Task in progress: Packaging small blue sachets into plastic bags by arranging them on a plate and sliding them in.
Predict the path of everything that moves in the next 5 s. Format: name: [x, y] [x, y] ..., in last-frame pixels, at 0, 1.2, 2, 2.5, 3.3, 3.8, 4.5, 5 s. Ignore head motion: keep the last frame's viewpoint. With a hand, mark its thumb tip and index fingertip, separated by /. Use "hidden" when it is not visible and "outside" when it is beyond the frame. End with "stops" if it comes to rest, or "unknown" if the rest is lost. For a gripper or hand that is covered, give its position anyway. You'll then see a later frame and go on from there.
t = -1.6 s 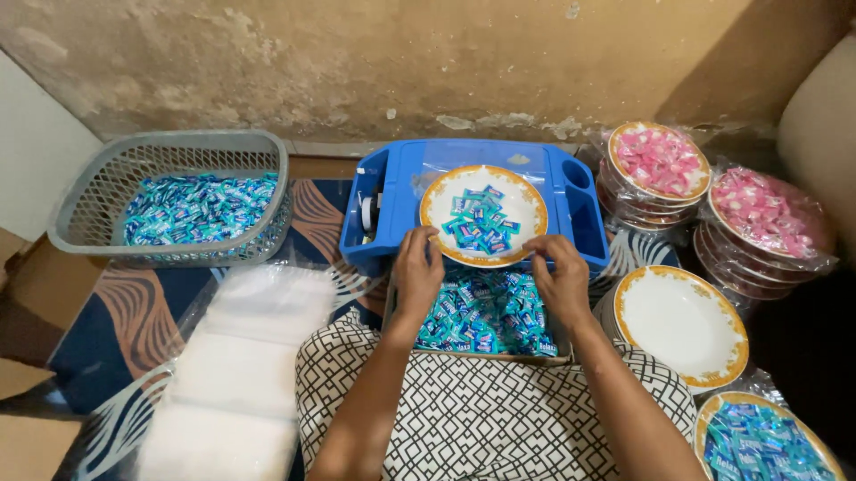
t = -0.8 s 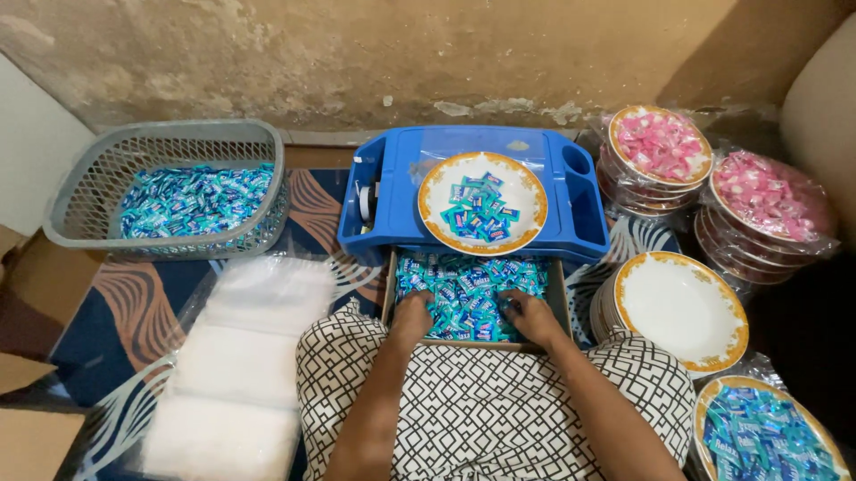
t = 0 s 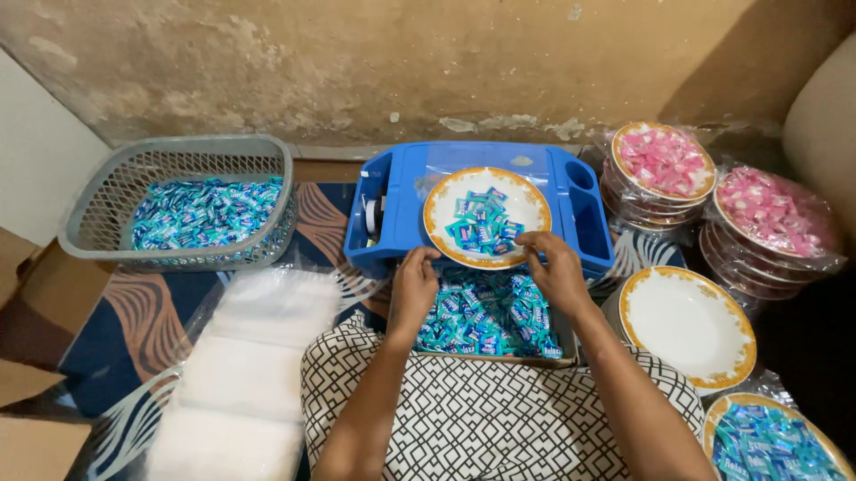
small blue sachets: hidden hidden hidden hidden [517, 307] [532, 292] [504, 242] hidden
small blue sachets: hidden hidden hidden hidden [443, 324] [420, 295] hidden hidden
left hand: [427, 266]/[439, 257] [424, 320]/[428, 311] [420, 309]/[426, 294] [430, 336]/[438, 323] [448, 331]/[450, 325] [424, 298]/[431, 288] [447, 254]/[456, 240] [429, 306]/[436, 297]
right hand: [526, 249]/[516, 246] [518, 315]/[510, 307] [530, 321]/[518, 308] [519, 331]/[507, 326] [512, 313]/[509, 309] [538, 292]/[534, 288] [508, 242]/[500, 231] [502, 243]/[491, 239]

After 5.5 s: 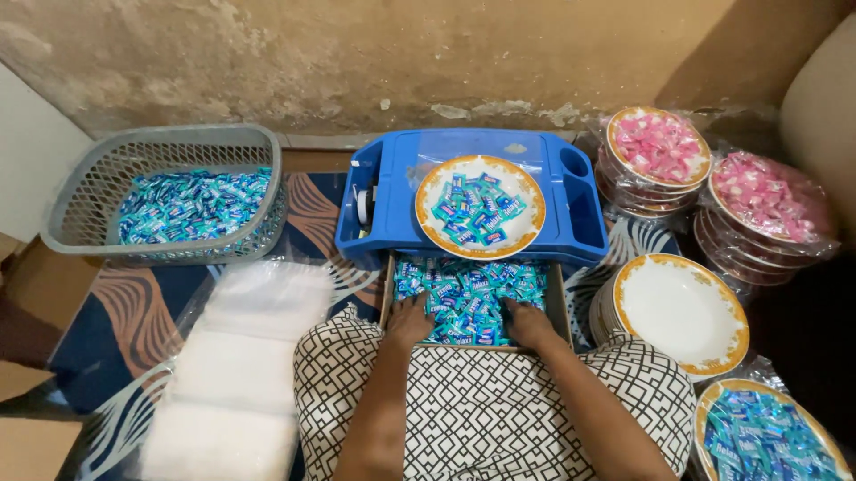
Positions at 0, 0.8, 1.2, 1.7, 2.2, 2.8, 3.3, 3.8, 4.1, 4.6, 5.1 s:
small blue sachets: hidden hidden [511, 303] [529, 230] hidden hidden hidden hidden hidden hidden hidden
small blue sachets: hidden hidden hidden hidden hidden hidden [523, 300] [524, 228] hidden hidden hidden
left hand: [434, 314]/[427, 292] [431, 320]/[430, 298] [421, 314]/[431, 298] [449, 237]/[456, 228] [420, 308]/[419, 289] [427, 315]/[433, 310] [421, 298]/[428, 293] [459, 228]/[471, 214] [418, 285]/[422, 269] [432, 318]/[436, 315] [422, 302]/[430, 297]
right hand: [509, 324]/[505, 299] [505, 306]/[504, 291] [507, 309]/[505, 293] [534, 243]/[535, 209] [517, 315]/[512, 299] [516, 319]/[508, 313] [516, 300]/[514, 292] [531, 236]/[525, 214] [539, 292]/[531, 287] [514, 324]/[506, 316] [512, 303]/[508, 295]

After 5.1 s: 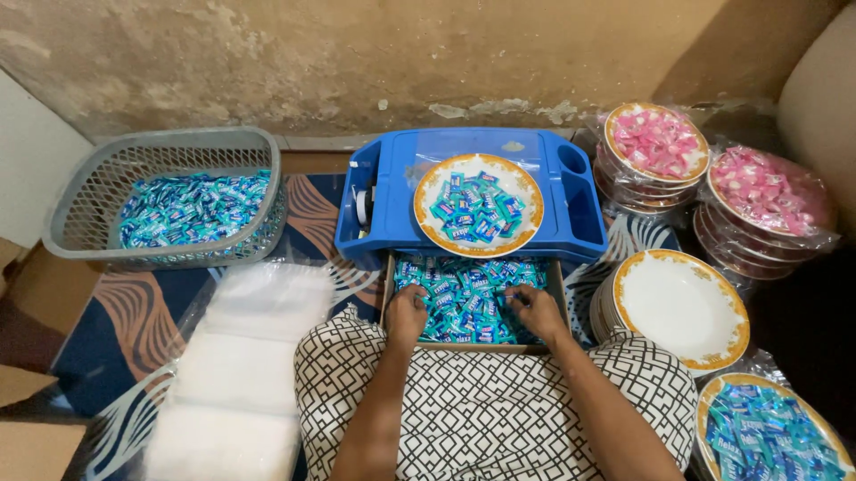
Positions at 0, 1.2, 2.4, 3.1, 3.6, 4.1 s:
left hand: [417, 302]/[425, 296] [410, 251]/[418, 240] [421, 299]/[431, 289] [459, 227]/[463, 204] [431, 311]/[430, 291] [427, 319]/[436, 307]
right hand: [506, 301]/[502, 292] [545, 252]/[530, 250] [515, 293]/[512, 288] [520, 225]/[514, 208] [513, 327]/[507, 314] [514, 311]/[509, 309]

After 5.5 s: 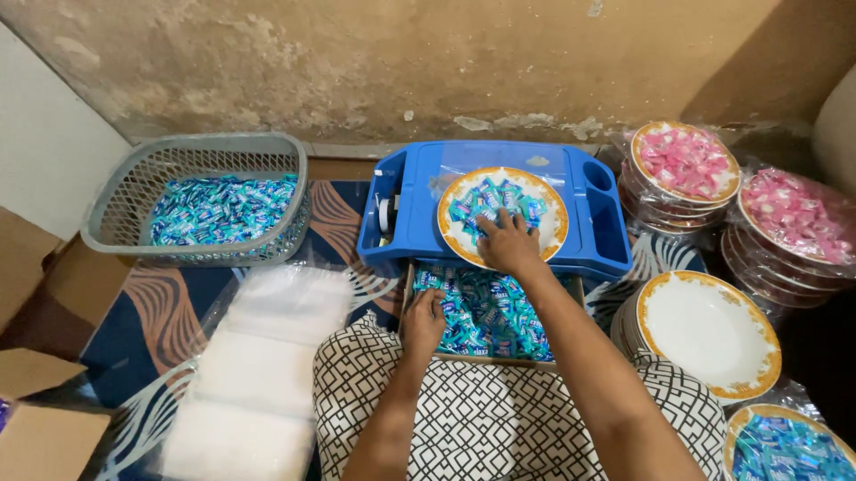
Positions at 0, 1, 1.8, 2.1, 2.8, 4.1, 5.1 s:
small blue sachets: hidden hidden [433, 306] [451, 270] hidden hidden hidden
small blue sachets: hidden hidden [533, 311] [547, 265] hidden hidden hidden
left hand: [435, 303]/[444, 296] [445, 327]/[449, 313] [432, 307]/[436, 305] [446, 275]/[448, 261] [448, 319]/[441, 297] [432, 304]/[439, 296] [442, 331]/[441, 319]
right hand: [480, 241]/[477, 221] [534, 342]/[520, 321] [536, 314]/[527, 299] [551, 271]/[549, 250] [526, 331]/[525, 311] [556, 298]/[549, 288] [535, 340]/[518, 325]

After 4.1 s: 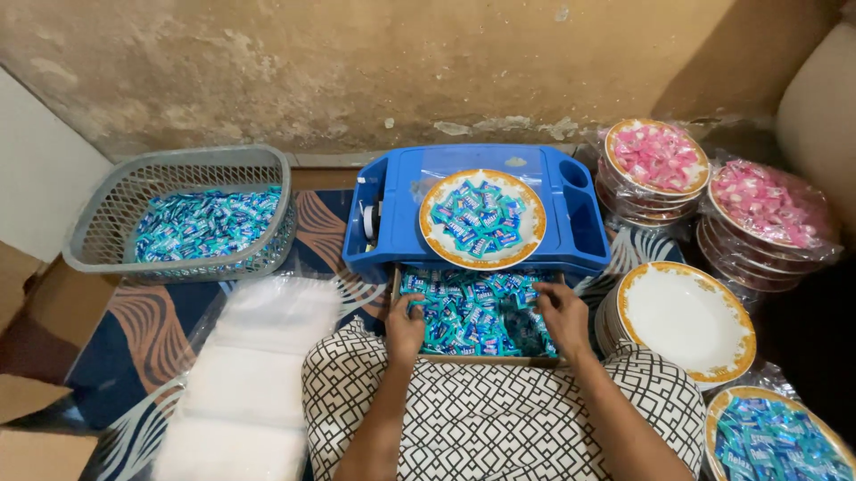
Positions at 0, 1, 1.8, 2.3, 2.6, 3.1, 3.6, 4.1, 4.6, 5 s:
left hand: [418, 309]/[425, 300] [431, 335]/[430, 323] [429, 322]/[436, 317] [439, 328]/[445, 326] [417, 308]/[420, 304] [457, 231]/[469, 216] [414, 303]/[422, 297] [431, 321]/[434, 307] [426, 320]/[439, 312] [423, 314]/[434, 305]
right hand: [539, 297]/[532, 287] [523, 340]/[505, 325] [506, 324]/[501, 313] [507, 325]/[501, 314] [508, 323]/[501, 315] [504, 241]/[495, 226] [487, 232]/[474, 218] [521, 322]/[513, 309] [509, 322]/[498, 312] [504, 308]/[506, 298]

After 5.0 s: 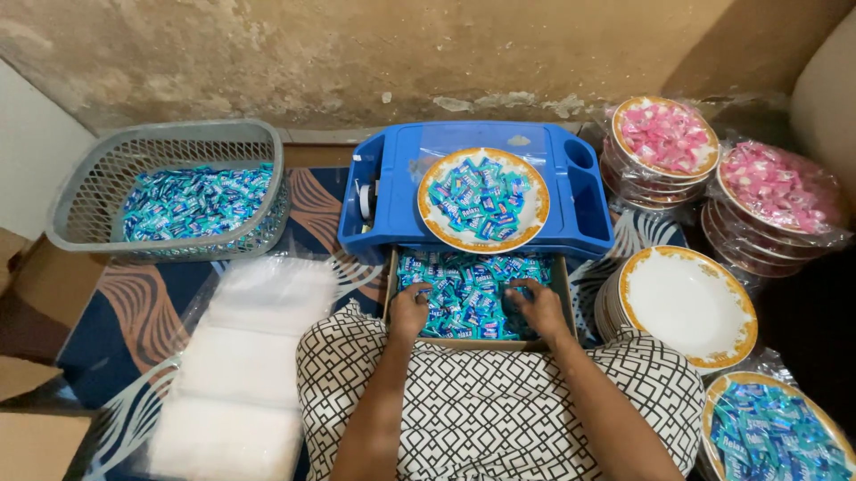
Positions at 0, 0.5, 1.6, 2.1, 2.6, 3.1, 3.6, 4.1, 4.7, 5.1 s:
small blue sachets: [515, 291] [521, 196] hidden hidden hidden hidden hidden hidden hidden hidden
small blue sachets: hidden hidden [425, 294] [415, 271] hidden hidden hidden hidden hidden hidden
small blue sachets: hidden hidden [516, 293] [529, 269] hidden hidden hidden hidden hidden hidden
left hand: [424, 298]/[435, 289] [456, 217]/[466, 193] [422, 298]/[429, 291] [425, 272]/[433, 260] [415, 264]/[423, 251] [430, 312]/[436, 303] [415, 291]/[429, 280] [432, 220]/[440, 200] [428, 315]/[433, 303] [423, 294]/[431, 291]
right hand: [506, 292]/[508, 283] [519, 218]/[524, 180] [510, 301]/[508, 283] [526, 278]/[518, 260] [542, 262]/[533, 252] [525, 319]/[510, 304] [526, 291]/[520, 283] [559, 225]/[547, 217] [523, 322]/[511, 305] [514, 292]/[509, 284]

